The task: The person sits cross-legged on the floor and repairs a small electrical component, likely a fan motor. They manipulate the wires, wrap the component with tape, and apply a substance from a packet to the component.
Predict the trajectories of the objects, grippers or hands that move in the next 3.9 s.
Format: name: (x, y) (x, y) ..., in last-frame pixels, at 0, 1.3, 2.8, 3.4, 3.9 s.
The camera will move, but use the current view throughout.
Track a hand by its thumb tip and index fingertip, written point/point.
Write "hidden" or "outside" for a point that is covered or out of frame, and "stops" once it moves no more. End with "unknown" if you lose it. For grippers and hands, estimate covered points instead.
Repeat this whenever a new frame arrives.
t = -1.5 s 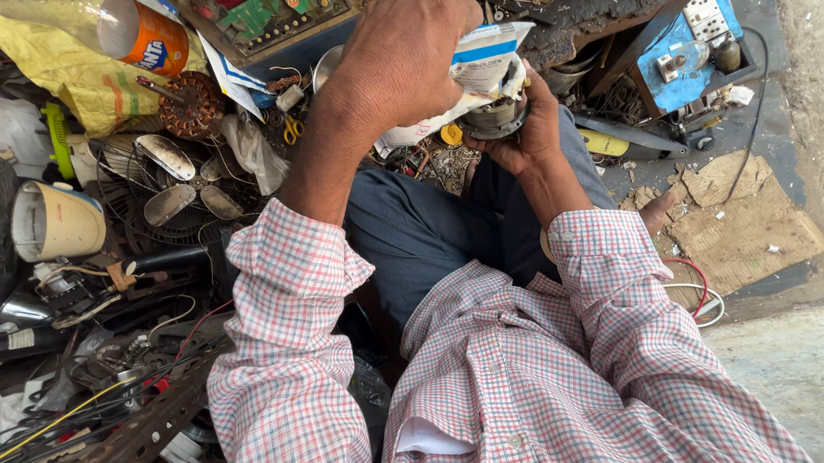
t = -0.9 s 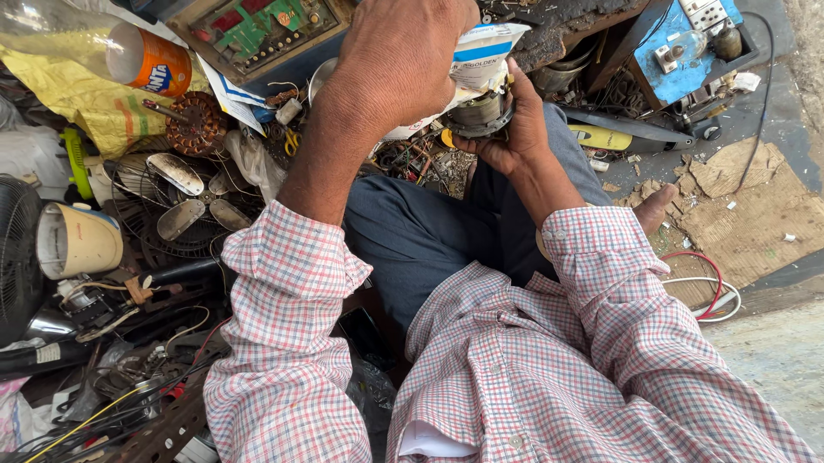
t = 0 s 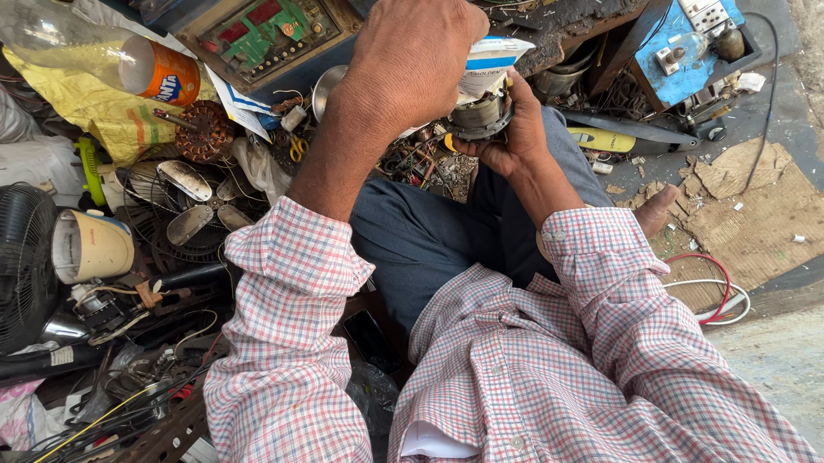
white and blue packet: (482, 67) (429, 82) (397, 73) (283, 156) (238, 139)
small round metal motor: (480, 111) (478, 101) (470, 111) (502, 91) (515, 91)
left hand: (449, 69)/(462, 35) (401, 82)/(405, 67) (393, 80)/(397, 41) (277, 157)/(256, 143) (231, 148)/(218, 146)
right hand: (513, 68)/(466, 75) (511, 63)/(464, 77) (501, 74)/(464, 82) (536, 58)/(484, 66) (545, 61)/(489, 68)

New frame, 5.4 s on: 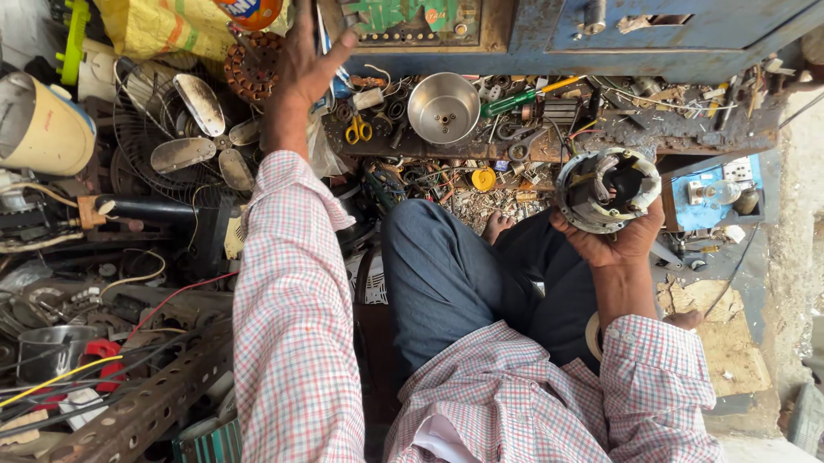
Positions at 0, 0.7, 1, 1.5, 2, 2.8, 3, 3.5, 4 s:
small round metal motor: (609, 188) (563, 200) (519, 246) (461, 257) (432, 265) (439, 295) (440, 299) (514, 315) (520, 316)
roll of masking tape: (595, 336) (595, 336) (595, 336) (595, 336) (595, 336) (595, 336) (595, 336) (604, 339) (555, 313)
left hand: (359, 31)/outside (497, 274)/(461, 210) (532, 319)/(499, 218) (477, 289)/(421, 222) (439, 298)/(381, 231) (447, 328)/(416, 271) (449, 329)/(409, 272) (515, 346)/(502, 283) (517, 345)/(513, 281)
right hand: (648, 173)/(598, 162) (611, 177)/(566, 168) (565, 212)/(513, 210) (537, 201)/(529, 186) (675, 171)/(610, 140) (663, 256)/(596, 225) (649, 328)/(633, 261) (582, 369)/(607, 318) (591, 359)/(560, 303)

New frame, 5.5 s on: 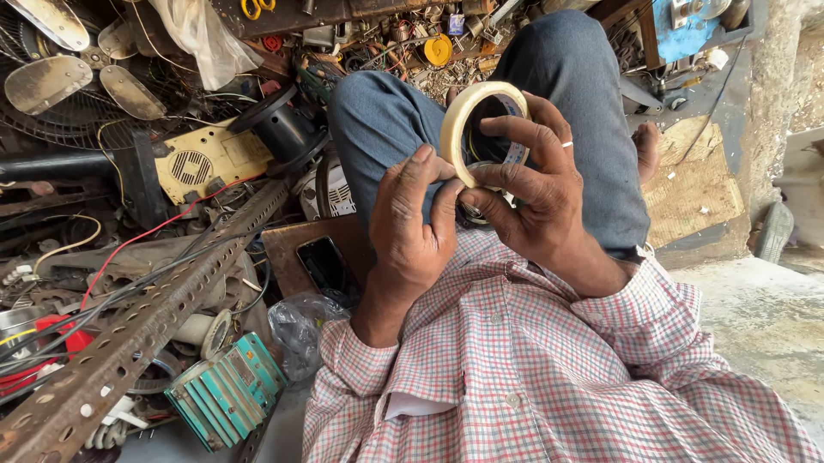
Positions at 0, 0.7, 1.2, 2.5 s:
roll of masking tape: (487, 134) (491, 131) (486, 129) (524, 124)
left hand: (458, 176)/(424, 149) (454, 160)/(426, 132) (465, 164)/(455, 136) (500, 171)/(487, 167)
right hand: (455, 202)/(470, 172) (458, 193)/(474, 168) (465, 183)/(483, 163) (517, 160)/(521, 147)

